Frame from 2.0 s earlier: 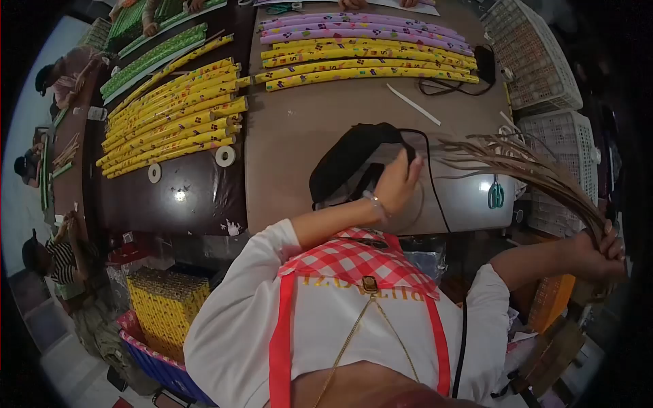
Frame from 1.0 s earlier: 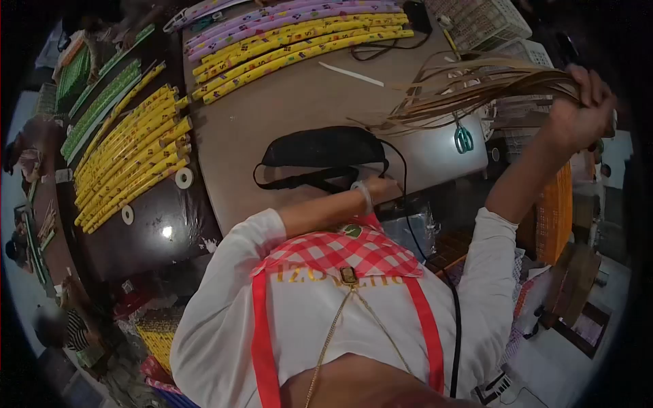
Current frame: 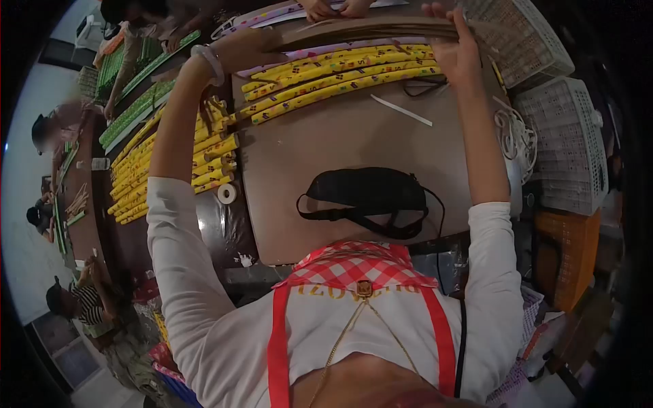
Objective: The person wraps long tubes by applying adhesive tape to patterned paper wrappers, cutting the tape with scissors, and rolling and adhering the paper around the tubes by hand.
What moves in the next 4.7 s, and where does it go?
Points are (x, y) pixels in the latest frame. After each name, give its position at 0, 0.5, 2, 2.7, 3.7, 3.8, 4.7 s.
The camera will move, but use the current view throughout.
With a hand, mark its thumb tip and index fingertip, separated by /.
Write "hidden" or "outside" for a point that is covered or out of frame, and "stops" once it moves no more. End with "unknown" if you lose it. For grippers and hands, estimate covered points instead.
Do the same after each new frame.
bundle of brown paper strips: (352, 31) (350, 76) (344, 73) stops
black pouch with strap: (365, 191) (365, 191) (367, 190) (355, 196) (356, 197) stops
white paper strip: (402, 110) (402, 110) (402, 110) (402, 110) (514, 142) (512, 135) hidden
left hand: (284, 60)/(272, 49) (316, 96)/(307, 62) (313, 188)/(320, 192) (320, 222)/(303, 208) (321, 225)/(307, 212) (320, 227)/(307, 214) (294, 221)/(292, 222)
right hand: (468, 22)/(457, 21) (421, 71)/(428, 80) (396, 181)/(395, 171) (403, 187)/(400, 175) (516, 161)/(516, 157) (496, 162)/(496, 155) (515, 142)/(515, 141)

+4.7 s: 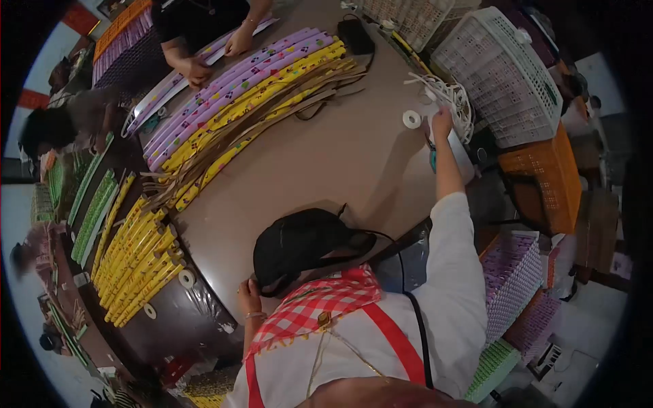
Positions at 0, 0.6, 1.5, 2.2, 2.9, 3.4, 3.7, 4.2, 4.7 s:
black pouch with strap: (298, 241) (294, 236) (275, 234) (291, 236) stops
tube with yellow patterned wrapper: hidden hidden hidden hidden (288, 379) (279, 379) (263, 378) (247, 351) (195, 291)
left hand: (250, 282)/(251, 282) (259, 311)/(255, 307) (349, 344)/(356, 342) (311, 357)/(313, 355) (292, 375)/(290, 376) (272, 370)/(272, 367) (262, 371)/(260, 366) (272, 332)/(269, 322) (264, 275)/(253, 263)
right hand: (438, 109)/(439, 107) (294, 287)/(257, 274) (278, 289)/(256, 289) (313, 313)/(287, 312) unknown

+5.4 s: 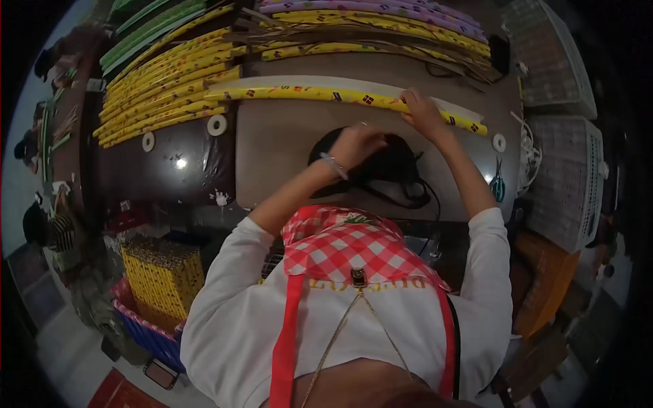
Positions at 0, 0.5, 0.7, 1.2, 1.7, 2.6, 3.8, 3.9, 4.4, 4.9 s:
tube with yellow patterned wrapper: (347, 96) (388, 118) (390, 122) (391, 128) (380, 128) (371, 123) (362, 119) (358, 119) (360, 117) (361, 124)
white tape roll: (499, 143) (499, 143) (499, 143) (499, 143) (498, 140) (391, 109) (396, 113) (396, 113) (391, 109) (376, 114)
left hand: (380, 145)/(385, 132) (323, 119)/(328, 105) (322, 121)/(327, 109) (328, 128)/(335, 115) (327, 126)/(332, 115) (327, 127)/(330, 115) (324, 121)/(324, 115) (323, 122)/(322, 116) (322, 125)/(322, 115) (345, 121)/(346, 111)
right hand: (403, 113)/(404, 98) (427, 134)/(428, 122) (423, 138)/(428, 126) (444, 141)/(449, 131) (492, 143)/(499, 142) (396, 119)/(391, 116) (396, 118)/(394, 113) (397, 119)/(395, 110) (393, 115)/(391, 111) (383, 126)/(383, 118)

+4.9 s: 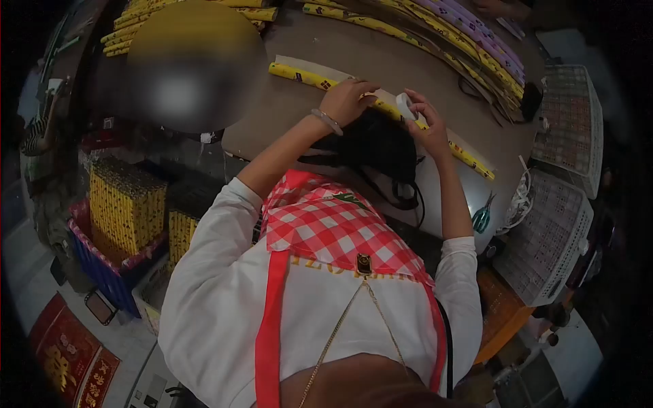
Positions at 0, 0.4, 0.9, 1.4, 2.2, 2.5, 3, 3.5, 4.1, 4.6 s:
white tape roll: (405, 106) (397, 105) (341, 84) (299, 52) (290, 45) (289, 45) (289, 45) (289, 44) (301, 43) (357, 59)
left hand: (372, 101)/(376, 91) (385, 110)/(382, 100) (327, 86)/(320, 82) (287, 61)/(280, 62) (280, 60)/(276, 61) stops
right hand: (409, 120)/(411, 113) (398, 120)/(404, 111) (349, 93)/(359, 98) (301, 64)/(315, 68) (294, 59)/(303, 60) (294, 59)/(303, 59) (294, 58)/(303, 58) (293, 58)/(303, 58) (291, 59)/(313, 61) (350, 70)/(364, 77)

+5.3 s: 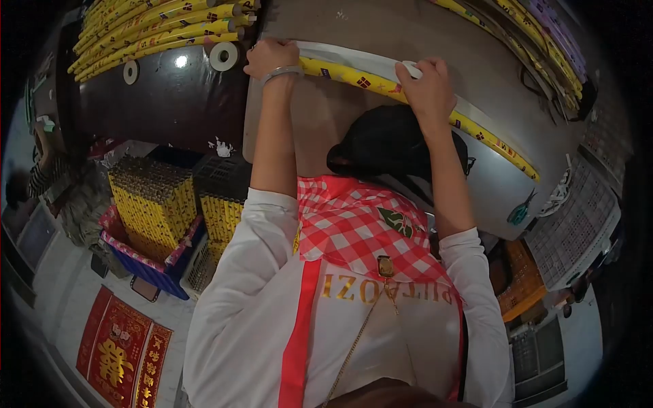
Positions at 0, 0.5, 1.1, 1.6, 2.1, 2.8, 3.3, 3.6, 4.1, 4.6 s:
white tape roll: (412, 69) (408, 68) (410, 65) (409, 64) (409, 66) (409, 72) (412, 68) (390, 70) (369, 71) (378, 64)
left hand: (288, 43)/(279, 44) (284, 43)/(280, 45) (294, 45)/(277, 45) (295, 40)/(288, 33) (307, 50)/(309, 35) (305, 48)/(306, 34) (306, 49)/(306, 34) (305, 47)/(306, 33) (289, 44)/(289, 35) (308, 45)/(312, 36)
right hand: (401, 69)/(416, 67) (393, 67)/(410, 64) (398, 63)/(412, 59) (397, 62)/(411, 60) (395, 64)/(412, 63) (398, 70)/(412, 66) (398, 67)/(414, 63) (376, 76)/(393, 66) (359, 77)/(372, 70) (370, 72)/(382, 65)

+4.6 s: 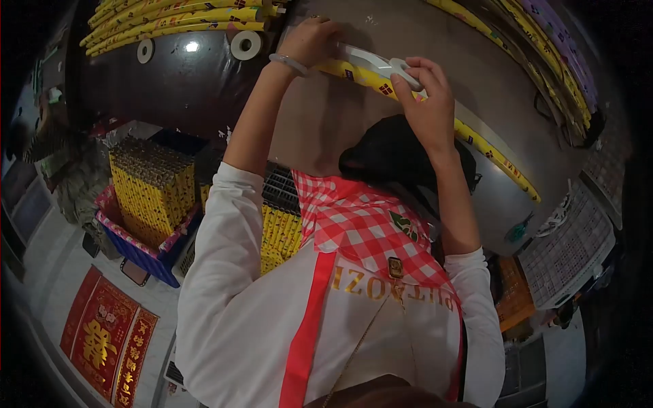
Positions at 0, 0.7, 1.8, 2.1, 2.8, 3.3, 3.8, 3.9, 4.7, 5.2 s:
tube with yellow patterned wrapper: (431, 108) (431, 108) (444, 116) (442, 115) (442, 113) (444, 115) (446, 116) (446, 117) (441, 113) (440, 117)
white tape roll: (405, 73) (397, 70) (278, 12) (259, 9) (243, 9) (230, 11) (221, 5) (222, 4) (299, 26) (363, 61)
left hand: (334, 44)/(339, 36) (341, 54)/(344, 34) (273, 25)/(261, 14) (255, 20)/(247, 13) (239, 18)/(236, 13) (229, 19)/(227, 16) (221, 15)/(219, 13) (221, 13)/(220, 11) (293, 37)/(275, 24) (349, 74)/(351, 55)
right hand: (397, 80)/(408, 75) (389, 75)/(398, 71) (343, 52)/(355, 51) (342, 49)/(355, 46) (339, 50)/(353, 45) (340, 51)/(354, 43) (341, 51)/(355, 44) (341, 50)/(354, 43) (359, 53)/(361, 48) (355, 80)/(364, 50)

